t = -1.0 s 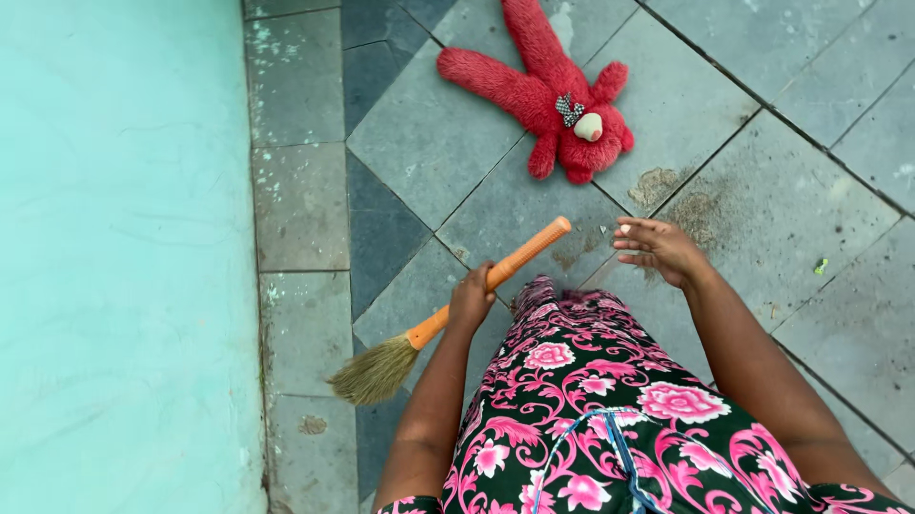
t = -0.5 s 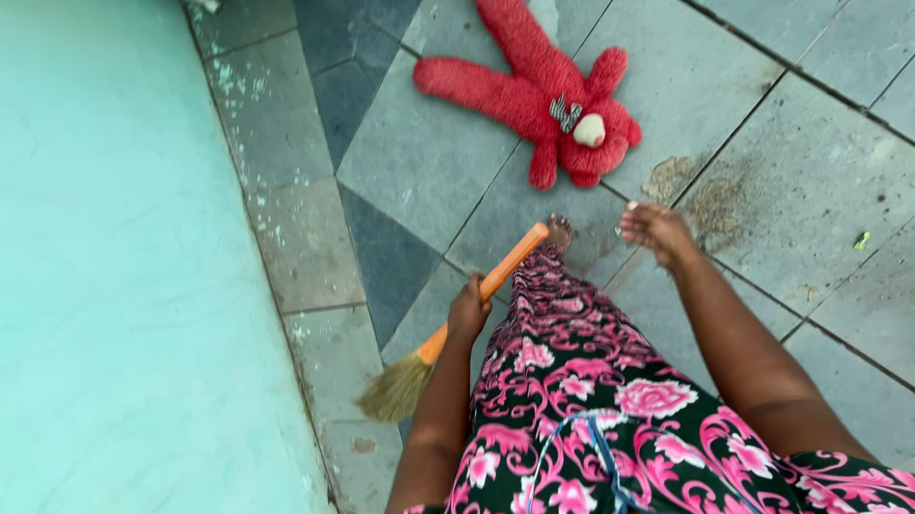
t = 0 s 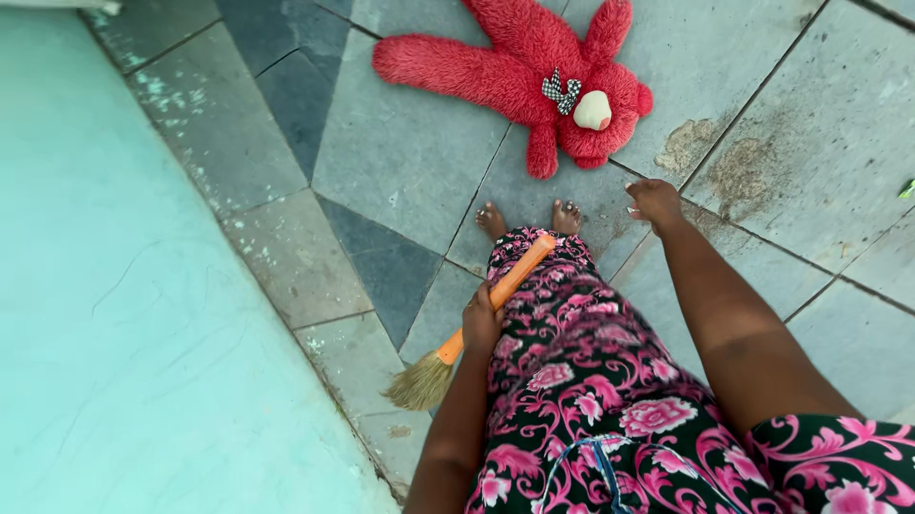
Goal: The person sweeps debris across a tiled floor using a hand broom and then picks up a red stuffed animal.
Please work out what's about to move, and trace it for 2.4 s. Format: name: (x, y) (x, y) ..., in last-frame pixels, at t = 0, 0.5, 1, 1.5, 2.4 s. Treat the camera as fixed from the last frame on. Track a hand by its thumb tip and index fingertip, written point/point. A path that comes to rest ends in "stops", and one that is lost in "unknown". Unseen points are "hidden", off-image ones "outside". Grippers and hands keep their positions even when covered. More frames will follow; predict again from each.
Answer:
grass broom with orange handle: (466, 333) (458, 271) (458, 261) (469, 279) (413, 340)
red teddy bear: (540, 79) (540, 79) (550, 99) (525, 76) (579, 198)
left hand: (501, 308)/(488, 284) (485, 269)/(479, 245) (479, 263)/(472, 244) (493, 278)/(485, 256) (442, 308)/(423, 289)
right hand: (624, 183)/(629, 186) (597, 140)/(617, 131) (589, 115)/(607, 120) (563, 132)/(578, 122) (617, 184)/(613, 167)

